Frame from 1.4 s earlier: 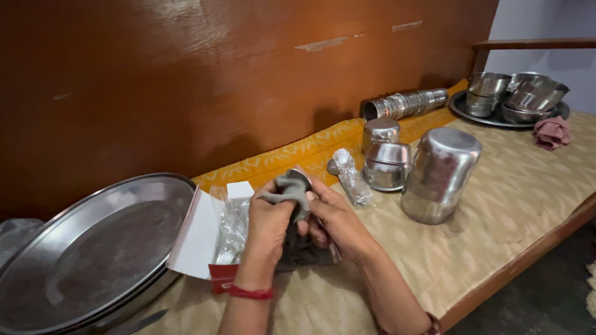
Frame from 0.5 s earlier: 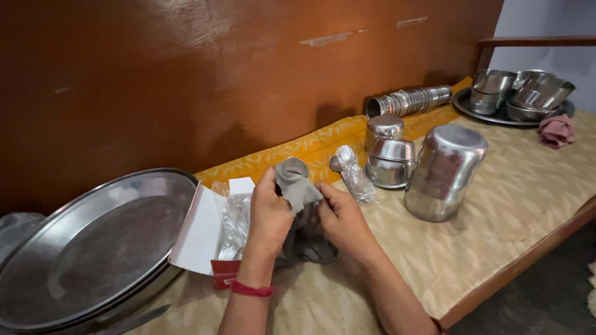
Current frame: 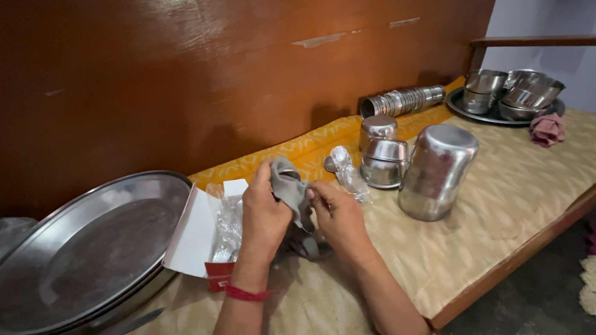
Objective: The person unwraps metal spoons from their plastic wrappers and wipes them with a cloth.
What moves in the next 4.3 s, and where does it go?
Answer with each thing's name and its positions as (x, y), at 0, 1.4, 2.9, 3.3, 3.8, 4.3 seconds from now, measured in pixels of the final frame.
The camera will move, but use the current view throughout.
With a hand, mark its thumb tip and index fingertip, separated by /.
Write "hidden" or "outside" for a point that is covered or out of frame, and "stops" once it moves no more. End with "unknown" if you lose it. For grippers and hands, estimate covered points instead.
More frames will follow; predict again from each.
steel spoon: (298, 181) (302, 177) (343, 171) (341, 159) (327, 161) (325, 160)
grey cloth: (295, 207) (296, 207) (316, 212) (315, 211) (308, 220) (306, 211)
left hand: (292, 182)/(279, 160) (296, 184)/(291, 172) (304, 198)/(302, 185) (306, 199)/(307, 181) (303, 214)/(297, 195) (307, 197)/(297, 176)
right hand: (310, 193)/(310, 191) (313, 187)/(316, 186) (336, 172)/(331, 181) (333, 161)/(329, 175) (320, 167)/(318, 178) (318, 161)/(309, 172)

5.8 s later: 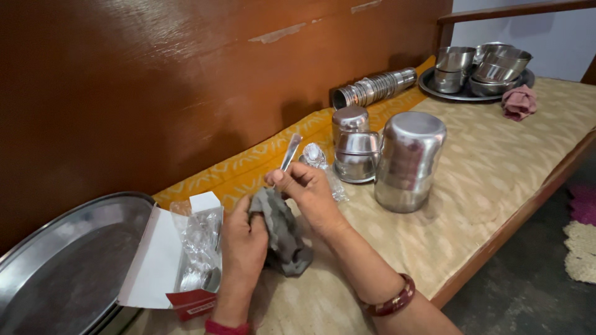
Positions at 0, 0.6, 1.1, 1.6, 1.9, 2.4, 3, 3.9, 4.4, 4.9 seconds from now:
steel spoon: (284, 166) (309, 159) (302, 162) (300, 161) (280, 168) (278, 168) (285, 169) (284, 170) (288, 170) (293, 168)
grey cloth: (280, 230) (256, 220) (276, 232) stops
left hand: (258, 208)/(260, 192) (225, 199)/(233, 189) (280, 212)/(280, 199) (280, 217)/(277, 196) (266, 205)/(268, 198) (267, 206)/(266, 199) (258, 202)/(273, 201) (265, 206)/(272, 201) stops
right hand: (277, 174)/(274, 183) (315, 149)/(304, 152) (305, 154)/(298, 153) (302, 157)/(295, 157) (276, 178)/(270, 178) (275, 177)/(269, 177) (284, 171)/(277, 170) (281, 173)/(275, 175) (289, 172)/(282, 173) (294, 165)/(287, 168)

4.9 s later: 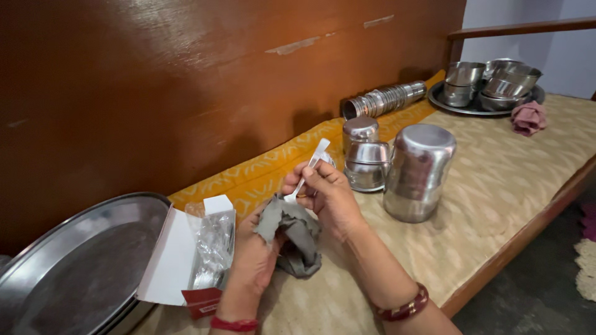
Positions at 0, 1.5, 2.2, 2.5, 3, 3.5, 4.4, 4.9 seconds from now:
steel spoon: (307, 171) (301, 173) (302, 174) (295, 179) (319, 176) (318, 171) (318, 167) (301, 172)
left hand: (276, 207)/(286, 198) (283, 208)/(287, 204) (272, 205)/(283, 202) (286, 219)/(278, 208) (255, 198)/(281, 205) (280, 202)/(289, 197) (274, 202)/(283, 192) (278, 201)/(278, 200)
right hand: (308, 169)/(301, 172) (297, 175)/(291, 177) (300, 175)/(293, 177) (292, 181)/(286, 183) (328, 160)/(320, 158) (322, 162)/(316, 162) (323, 160)/(317, 161) (293, 176)/(293, 172)

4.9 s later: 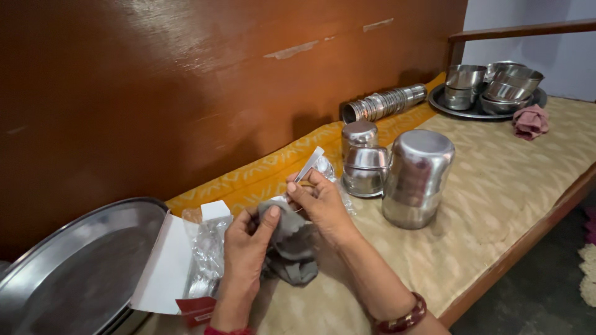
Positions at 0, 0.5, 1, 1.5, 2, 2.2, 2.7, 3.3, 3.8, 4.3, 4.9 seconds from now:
steel spoon: (298, 180) (300, 179) (297, 183) (297, 183) (294, 184) (303, 178) (302, 178) (295, 183) (319, 177) (310, 177) (306, 176)
left hand: (274, 210)/(274, 208) (282, 214)/(279, 205) (268, 207)/(274, 207) (281, 212)/(272, 211) (275, 210)/(279, 217) (277, 216)/(283, 206) (273, 214)/(279, 206) (282, 214)/(283, 214) (241, 206)/(257, 210) (260, 207)/(274, 203) (275, 208)/(283, 209)
right hand: (290, 184)/(290, 180) (293, 185)/(293, 185) (289, 190)/(289, 188) (291, 190)/(289, 186) (286, 195)/(286, 191) (298, 183)/(296, 185) (296, 181)/(294, 184) (291, 189)/(287, 186) (324, 168)/(318, 169) (311, 174)/(308, 174) (303, 176)/(300, 176)

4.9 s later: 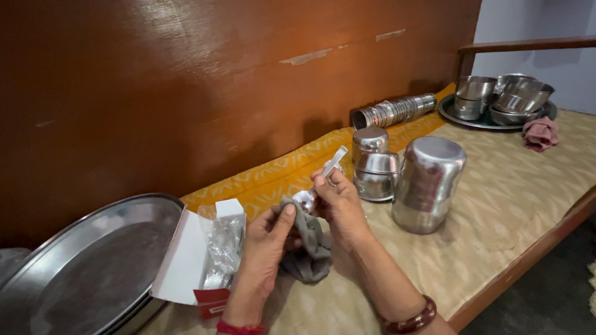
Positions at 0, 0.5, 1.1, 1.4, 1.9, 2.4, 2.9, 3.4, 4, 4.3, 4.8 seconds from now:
steel spoon: (322, 177) (317, 180) (313, 183) (317, 181) (311, 184) (307, 186) (307, 187) (314, 181) (318, 180) (312, 188) (322, 185)
left hand: (292, 207)/(298, 208) (293, 209)/(297, 210) (293, 207)/(297, 217) (304, 216)/(303, 217) (295, 205)/(297, 226) (306, 214)/(302, 225) (302, 209)/(299, 224) (265, 204)/(283, 209) (293, 209)/(298, 211) (298, 210)/(296, 213) (266, 203)/(279, 203)
right hand: (319, 177)/(315, 177) (313, 182)/(310, 181) (308, 186)/(306, 188) (313, 182)/(309, 185) (307, 186)/(304, 191) (302, 191)/(300, 192) (303, 192)/(303, 196) (312, 180)/(309, 186) (310, 188)/(308, 182) (305, 195)/(302, 193) (322, 183)/(316, 183)

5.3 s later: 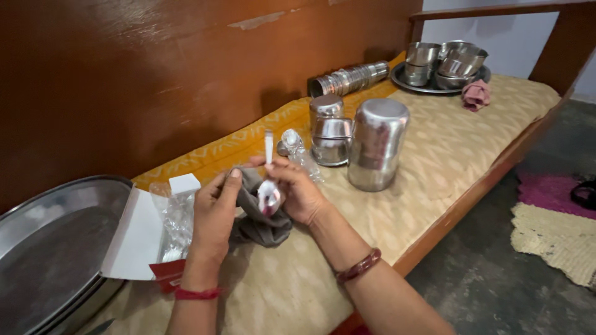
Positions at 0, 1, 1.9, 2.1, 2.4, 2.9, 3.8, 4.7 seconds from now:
steel spoon: (269, 171) (299, 151) (271, 158) (251, 172) (258, 164) (276, 154) (295, 152) (278, 159)
grey cloth: (258, 210) (282, 208) (251, 207) (246, 204) (252, 208) (263, 222) stops
clear plastic wrapper: (174, 211) (174, 211) (174, 211) (174, 211) (174, 211) (200, 194) (248, 160) (247, 163)
left hand: (236, 173)/(249, 172) (268, 199)/(279, 191) (232, 176)/(230, 172) (218, 174)/(216, 165) (243, 190)/(240, 168) (195, 188)/(180, 169) (243, 191)/(228, 160) (247, 181)/(227, 148)
right hand: (268, 167)/(256, 161) (294, 155)/(290, 153) (271, 164)/(257, 166) (255, 180)/(255, 185) (264, 172)/(263, 172) (278, 159)/(273, 175) (288, 156)/(274, 167) (260, 169)/(265, 171)

